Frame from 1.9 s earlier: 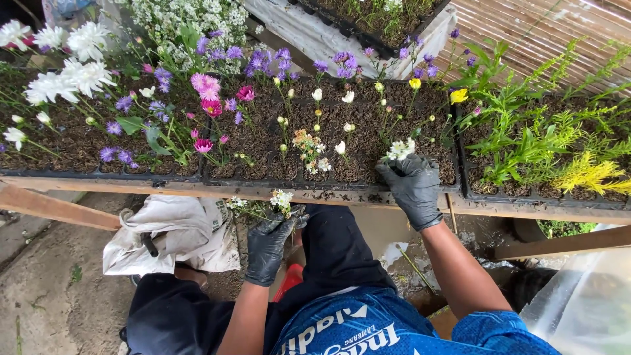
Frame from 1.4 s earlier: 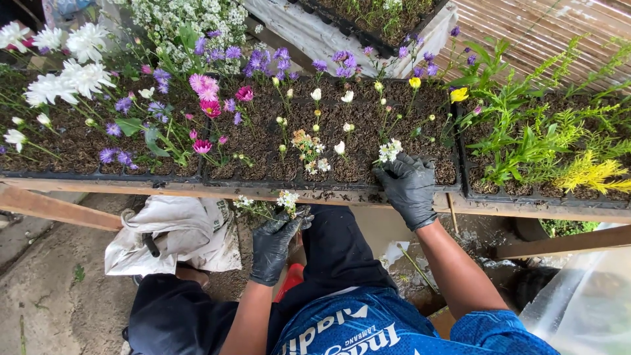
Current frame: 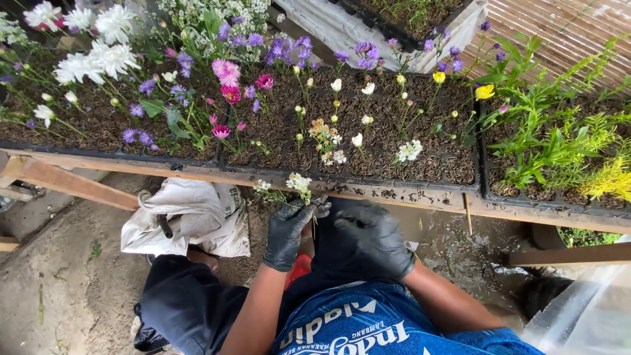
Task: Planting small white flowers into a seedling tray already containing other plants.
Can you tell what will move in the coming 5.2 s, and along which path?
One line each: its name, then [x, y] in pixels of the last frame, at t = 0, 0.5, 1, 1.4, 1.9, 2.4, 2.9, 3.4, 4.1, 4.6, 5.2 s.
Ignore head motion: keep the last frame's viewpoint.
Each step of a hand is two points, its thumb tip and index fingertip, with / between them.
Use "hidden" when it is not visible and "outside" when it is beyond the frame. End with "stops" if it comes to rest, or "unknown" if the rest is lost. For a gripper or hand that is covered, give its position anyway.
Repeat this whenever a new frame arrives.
thin sprig with a small white flower head: [265, 189] [256, 193] [321, 188] [320, 174] [326, 166] [328, 169] [330, 170] [300, 161] [284, 184] [275, 221] [310, 216]
white flower sprig: [303, 187] [295, 187] [288, 190] [319, 185] [292, 184] [292, 187] [295, 188] [295, 188] [233, 185] [194, 215] [233, 196]
cream-white flower sprig: [295, 184] [287, 184] [281, 187] [316, 188] [283, 181] [286, 186] [288, 185] [288, 186] [224, 184] [186, 213] [226, 193]
left hand: [315, 210]/[311, 209] [311, 202]/[306, 202] [313, 208]/[312, 204] [310, 211]/[306, 204] [301, 207]/[301, 221] [300, 208]/[300, 212] [305, 209]/[304, 214] [306, 209]/[306, 210] [249, 206]/[254, 214] [213, 233]/[216, 237] [250, 220]/[247, 223]
right hand: [334, 221]/[337, 212] [305, 224]/[308, 218] [302, 208]/[302, 202] [311, 196]/[312, 200] [316, 189]/[318, 190] [308, 190]/[309, 192] [295, 209]/[299, 203] [310, 203]/[314, 198] [312, 213]/[314, 207] [300, 241]/[302, 235] [336, 238]/[335, 231]

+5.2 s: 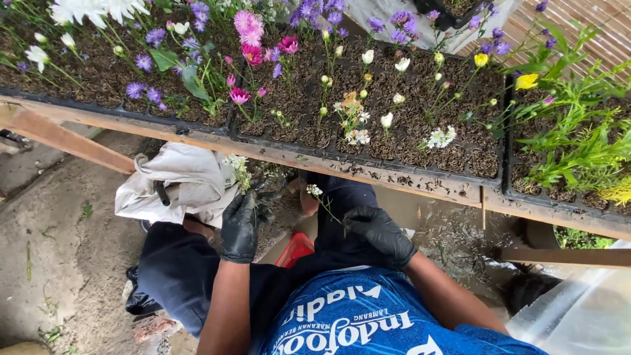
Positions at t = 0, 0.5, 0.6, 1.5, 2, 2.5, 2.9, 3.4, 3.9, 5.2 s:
white flower sprig: [241, 169] [257, 172] [269, 167] [317, 175] [318, 175] [329, 170] [343, 171] [373, 176] [472, 144] [437, 133]
cream-white flower sprig: [234, 166] [249, 168] [262, 163] [307, 170] [312, 171] [290, 171] [300, 173] [340, 189] [346, 178] [353, 177]
left hand: [257, 195]/[254, 198] [273, 195]/[270, 199] [279, 194]/[280, 195] [330, 196]/[337, 201] [324, 202]/[321, 200] [322, 204]/[318, 201] [321, 199]/[320, 199] [329, 198]/[327, 191] [319, 198]/[316, 191] [329, 200]/[327, 192]
right hand: [345, 222]/[343, 214] [418, 248]/[414, 247] [413, 265]/[414, 268] [354, 213]/[355, 203] [320, 188]/[322, 185] [326, 178]/[331, 174] [316, 202]/[322, 193] [354, 192]/[360, 187] [435, 159]/[443, 160] [415, 153]/[422, 155]

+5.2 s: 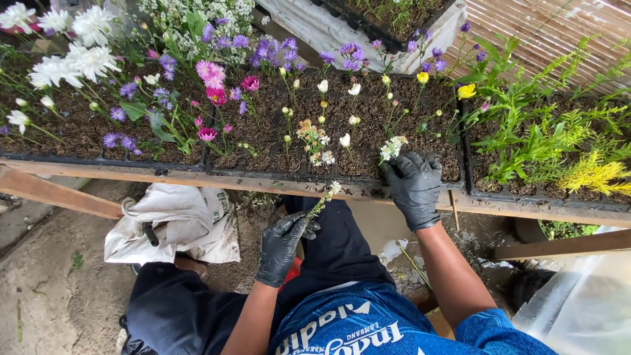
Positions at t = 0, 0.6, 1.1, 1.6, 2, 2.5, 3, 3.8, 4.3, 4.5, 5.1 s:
cream-white flower sprig: [328, 194] [330, 193] [338, 192] [407, 201] [435, 188] [446, 140] [430, 142] [422, 152] [430, 149] stops
thin wooden stick: [455, 210] [455, 210] [455, 210] [455, 210] [455, 210] [455, 210] [455, 210] [455, 210] [455, 210] [455, 210] [463, 200]
left hand: [308, 218]/[306, 211] [312, 217]/[310, 210] [324, 214]/[321, 208] [376, 218]/[373, 214] [387, 209]/[381, 205] [385, 213]/[379, 211] [384, 209]/[379, 209] [376, 215]/[371, 215] [348, 210]/[347, 213] [338, 207]/[336, 214] [330, 199]/[347, 205]
right hand: [382, 164]/[389, 165] [383, 166]/[388, 165] [390, 178]/[395, 175] [378, 219]/[392, 224] [384, 202]/[396, 204] [426, 154]/[433, 158] [416, 160]/[422, 161] [413, 164]/[419, 163] [443, 195]/[446, 189] [471, 214]/[477, 211] [462, 217]/[466, 210]

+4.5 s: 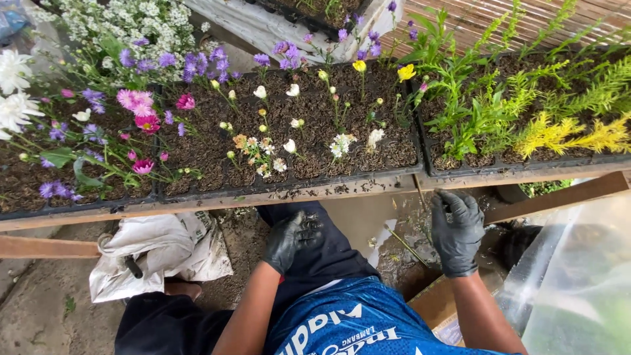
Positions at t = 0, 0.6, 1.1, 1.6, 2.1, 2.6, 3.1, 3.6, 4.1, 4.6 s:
thin wooden stick: [420, 192] [425, 184] [470, 207] [409, 208] [353, 212] [329, 221] [315, 221] [243, 240] [205, 254] [227, 265]
left hand: [307, 211]/[307, 217] [300, 202]/[319, 205] [313, 198]/[333, 201] [316, 199]/[334, 200] [317, 199]/[335, 200] [316, 198]/[334, 198] [304, 200]/[319, 198] [284, 201]/[300, 198] [257, 204]/[274, 202] [160, 151]/[186, 162]
right hand: [434, 196]/[438, 193] [428, 200]/[429, 193] [468, 242]/[470, 227] [418, 246]/[419, 229] [377, 239]/[375, 225] [366, 239]/[360, 228] [365, 231]/[357, 223] [326, 227]/[320, 222] [302, 236]/[298, 232] [317, 250]/[311, 238]

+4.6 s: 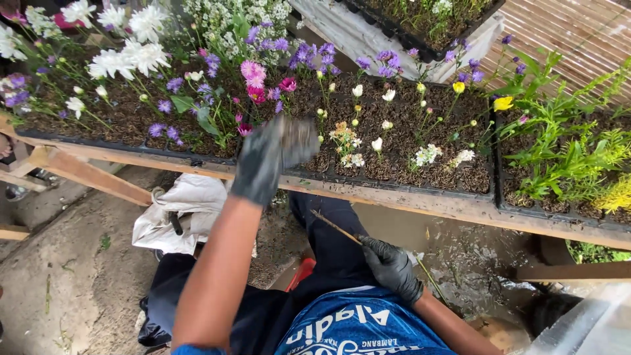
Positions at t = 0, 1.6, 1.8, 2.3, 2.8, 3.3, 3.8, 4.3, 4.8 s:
thin wooden stick: [337, 228] [244, 220] [251, 222] [254, 202] stops
thin green sprig with tiny buds: hidden hidden hidden hidden hidden [292, 199] [205, 203] [185, 190] [184, 187]
left hand: [282, 118]/[294, 134] [185, 195]/[183, 197] [178, 193]/[172, 195] [179, 194]/[170, 194] [181, 197]/[174, 200] [188, 203]/[184, 206] [190, 204]/[190, 210] [186, 204]/[187, 210] [184, 201]/[187, 208]
right hand: [366, 251]/[362, 239] [292, 224]/[293, 230] [287, 230]/[295, 224] [351, 208]/[351, 201] [307, 194]/[311, 192] [295, 202]/[297, 204] [227, 216]/[228, 210] [301, 200]/[299, 194] [307, 195]/[313, 194]

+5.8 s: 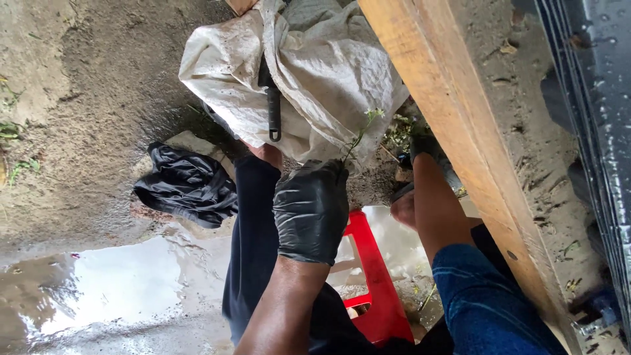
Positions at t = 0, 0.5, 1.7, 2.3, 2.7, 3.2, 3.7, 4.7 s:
thin green sprig with tiny buds: [362, 131] [360, 128] [360, 127] [357, 127] [359, 128] [371, 125] [346, 125] [330, 119]
leafy sprig with small white flowers: hidden hidden [428, 119] [397, 135] [390, 137] [380, 122] [344, 113] [324, 102]
left hand: [346, 167]/[339, 177] [345, 167]/[338, 178] [345, 166]/[338, 174] [346, 165]/[339, 174] [344, 166]/[335, 168] [348, 173]/[340, 171] [347, 169]/[345, 165] [352, 171]/[355, 160]
right hand: [409, 140]/[416, 144] [418, 135]/[424, 134] [428, 140]/[428, 134] [401, 149]/[402, 148] [399, 135]/[397, 131] [363, 161]/[363, 154] [353, 174]/[357, 157] [349, 188]/[348, 173]

